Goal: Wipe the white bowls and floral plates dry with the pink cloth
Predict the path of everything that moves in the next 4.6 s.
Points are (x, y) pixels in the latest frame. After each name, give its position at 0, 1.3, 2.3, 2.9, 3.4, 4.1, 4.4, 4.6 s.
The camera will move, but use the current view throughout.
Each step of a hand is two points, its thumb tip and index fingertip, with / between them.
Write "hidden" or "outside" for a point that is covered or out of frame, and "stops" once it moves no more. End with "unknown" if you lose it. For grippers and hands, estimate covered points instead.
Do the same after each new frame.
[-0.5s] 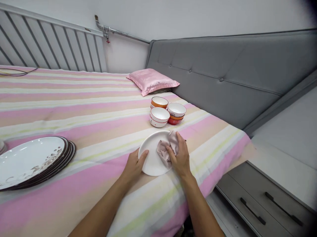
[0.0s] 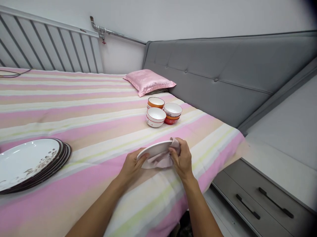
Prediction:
small white plate: (156, 152) (165, 160) (157, 156) (160, 158) (161, 155) (153, 158) (150, 158) (156, 155)
pink cloth: (163, 157) (167, 152) (161, 168) (154, 169) (163, 171) (157, 172) (154, 172) (162, 169)
left hand: (148, 154)/(150, 155) (152, 160)/(153, 165) (150, 157)/(154, 158) (149, 164)/(155, 162) (149, 156)/(154, 154) (146, 156)/(151, 153) (147, 156)/(151, 152) (149, 155)/(151, 156)
right hand: (171, 147)/(173, 139) (147, 158)/(148, 158) (173, 152)/(165, 145) (154, 158)/(148, 159) (177, 153)/(168, 145) (165, 154)/(158, 150) (160, 154)/(152, 151) (174, 148)/(167, 144)

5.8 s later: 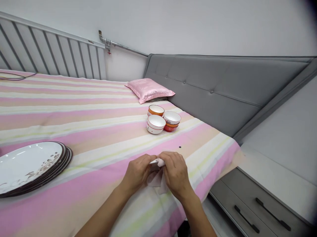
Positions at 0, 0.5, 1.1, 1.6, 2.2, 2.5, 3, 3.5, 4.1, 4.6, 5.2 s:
small white plate: (155, 165) (152, 160) (145, 158) (156, 161) (145, 159) (149, 155) (153, 154) (155, 154) (144, 157) (144, 162) (147, 153)
pink cloth: (158, 178) (160, 173) (148, 152) (164, 160) (151, 172) (154, 170) (156, 169) (157, 171) (149, 171) (143, 158) (153, 157)
left hand: (152, 163)/(158, 159) (147, 160)/(153, 155) (145, 160)/(150, 157) (144, 158)/(150, 154) (144, 158)/(150, 157) (144, 156)/(151, 153) (142, 153)/(145, 154) (138, 151)/(141, 150) (133, 147)/(133, 144) (134, 150)/(145, 153) (137, 150)/(147, 146)
right hand: (166, 163)/(158, 157) (171, 156)/(164, 156) (176, 114)/(174, 112) (186, 107)/(188, 106) (147, 159)/(142, 149) (156, 155)/(149, 153) (163, 153)/(161, 155) (167, 158)/(163, 153) (156, 162)/(151, 151) (137, 179)/(134, 161) (151, 156)/(149, 142)

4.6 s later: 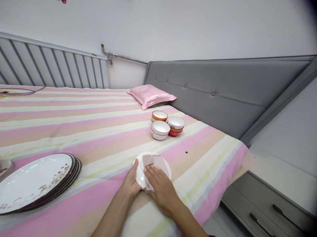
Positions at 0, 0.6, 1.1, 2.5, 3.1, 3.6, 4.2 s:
small white plate: (153, 170) (156, 162) (164, 168) (161, 165) (153, 157) (148, 154) (161, 152)
pink cloth: (153, 167) (163, 166) (169, 174) (167, 173) (156, 174) (152, 174) (168, 174)
left hand: (142, 159)/(153, 161) (146, 158)/(155, 154) (156, 163)/(164, 160) (148, 159)/(157, 155) (135, 156)/(145, 152) (129, 155)/(144, 148) (147, 158)/(147, 151)
right hand: (147, 189)/(144, 170) (160, 164)/(157, 150) (174, 152)/(171, 140) (183, 147)/(176, 152) (174, 153)/(170, 154) (161, 156)/(165, 152) (175, 158)/(179, 150)

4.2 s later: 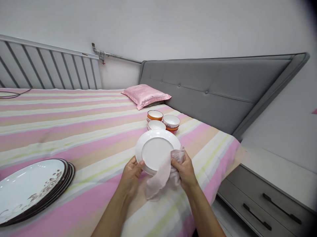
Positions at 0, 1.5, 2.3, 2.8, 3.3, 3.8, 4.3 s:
small white plate: (158, 152) (151, 161) (154, 166) (152, 165) (149, 162) (149, 160) (152, 169)
pink cloth: (165, 173) (164, 182) (167, 179) (165, 180) stops
left hand: (144, 159)/(143, 151) (140, 160)/(137, 158) (149, 168)/(146, 157) (144, 161)/(142, 151) (139, 159)/(135, 151) (137, 161)/(132, 153) (149, 166)/(149, 153)
right hand: (170, 157)/(175, 148) (159, 173)/(158, 165) (166, 168)/(167, 165) (162, 169)/(164, 161) (160, 171)/(158, 160) (162, 168)/(163, 160) (165, 173)/(162, 166)

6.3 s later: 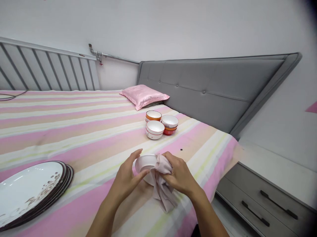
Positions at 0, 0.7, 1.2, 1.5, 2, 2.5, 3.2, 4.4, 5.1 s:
small white plate: (150, 169) (149, 166) (146, 163) (153, 163) (148, 170) (149, 171) (154, 174) (153, 169) (148, 168)
pink cloth: (162, 181) (162, 181) (160, 185) (168, 181) (159, 183) (163, 184) (158, 188) (164, 188) (164, 188)
left hand: (146, 169)/(143, 153) (140, 162)/(137, 152) (134, 161)/(130, 154) (142, 167)/(141, 164) (147, 169)/(146, 160) (146, 171)/(145, 160) (147, 172)/(146, 162) (142, 168)/(139, 162) (136, 166)/(131, 162)
right hand: (164, 171)/(161, 165) (157, 170)/(162, 161) (155, 173)/(156, 164) (166, 166)/(170, 160) (164, 174)/(166, 170) (156, 181)/(166, 157) (160, 157)/(158, 160) (177, 156)/(172, 163) (169, 163)/(164, 163)

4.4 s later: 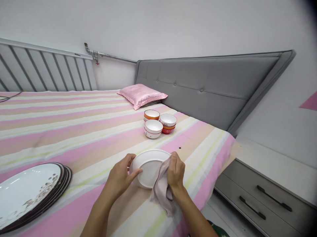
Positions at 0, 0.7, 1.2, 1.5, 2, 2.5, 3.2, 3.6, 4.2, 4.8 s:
small white plate: (151, 169) (146, 167) (144, 165) (153, 162) (149, 168) (148, 164) (143, 160) (152, 164) (149, 161) (141, 159)
pink cloth: (162, 187) (163, 186) (162, 188) (168, 178) (164, 182) (165, 182) (164, 184) (168, 178) (165, 179) (161, 182)
left hand: (141, 168)/(137, 162) (134, 166)/(130, 162) (132, 165)/(127, 163) (148, 172)/(146, 168) (146, 167)/(144, 161) (140, 163)/(136, 160) (133, 161)/(130, 160) (148, 168)/(144, 160) (140, 161)/(135, 154) (129, 160)/(125, 157)
right hand: (175, 154)/(170, 162) (167, 162)/(162, 162) (162, 167)/(159, 164) (173, 156)/(170, 154) (162, 163)/(157, 160) (166, 160)/(164, 160) (163, 162)/(161, 162) (168, 158)/(167, 159) (165, 159)/(165, 161) (158, 167)/(155, 165)

